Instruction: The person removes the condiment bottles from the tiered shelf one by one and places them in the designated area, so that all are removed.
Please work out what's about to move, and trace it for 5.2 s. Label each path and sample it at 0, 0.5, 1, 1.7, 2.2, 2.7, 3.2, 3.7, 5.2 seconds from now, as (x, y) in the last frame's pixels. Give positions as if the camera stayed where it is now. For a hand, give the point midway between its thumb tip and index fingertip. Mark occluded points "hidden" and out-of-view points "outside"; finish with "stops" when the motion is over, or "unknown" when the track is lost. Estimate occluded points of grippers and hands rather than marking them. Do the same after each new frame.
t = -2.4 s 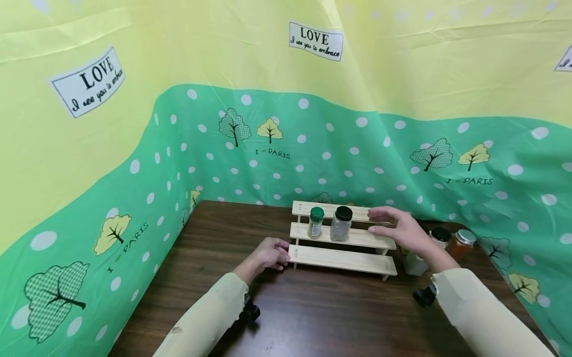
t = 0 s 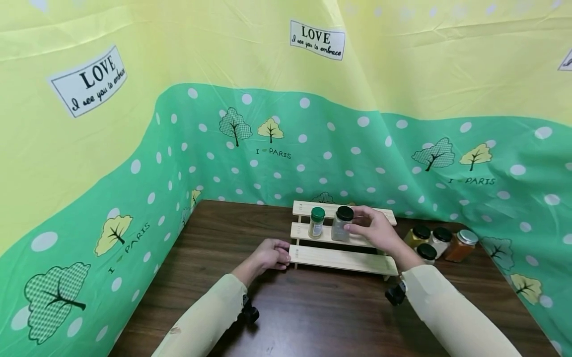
black-lidded glass jar of gray seasoning: (341, 224) (346, 224) (368, 220) (419, 222) (450, 231) (457, 246) (450, 259) stops
right hand: (358, 219) (359, 219) (385, 214) (437, 218) (474, 224) (480, 241) (469, 254) stops

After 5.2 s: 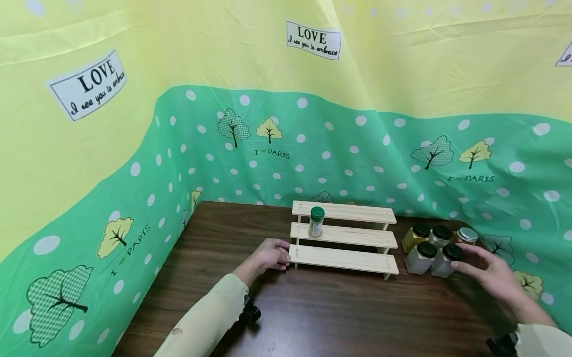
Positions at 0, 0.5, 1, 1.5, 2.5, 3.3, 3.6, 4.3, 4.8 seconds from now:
small green-capped spice bottle: (316, 222) (316, 222) (316, 222) (316, 222) (316, 222) (316, 222) (316, 221) (329, 219) (363, 215)
right hand: (466, 254) (465, 242) (433, 222) (383, 218) (331, 219) (325, 220) (325, 220) (338, 217) (377, 210)

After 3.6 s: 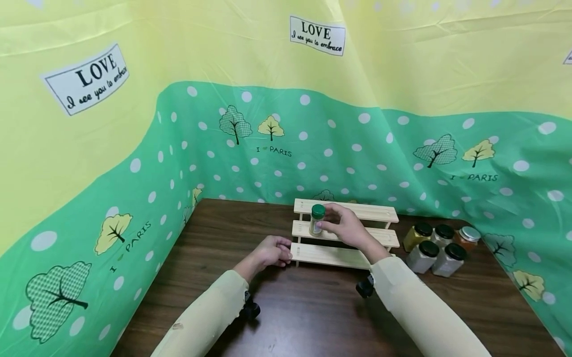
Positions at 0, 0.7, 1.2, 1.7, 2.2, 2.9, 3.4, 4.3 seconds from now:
small green-capped spice bottle: (317, 219) (330, 218) (365, 214) (418, 213) (466, 226) (494, 245) (477, 259) (469, 263)
right hand: (327, 218) (340, 216) (380, 209) (433, 212) (488, 221) (515, 243) (499, 256) (491, 261)

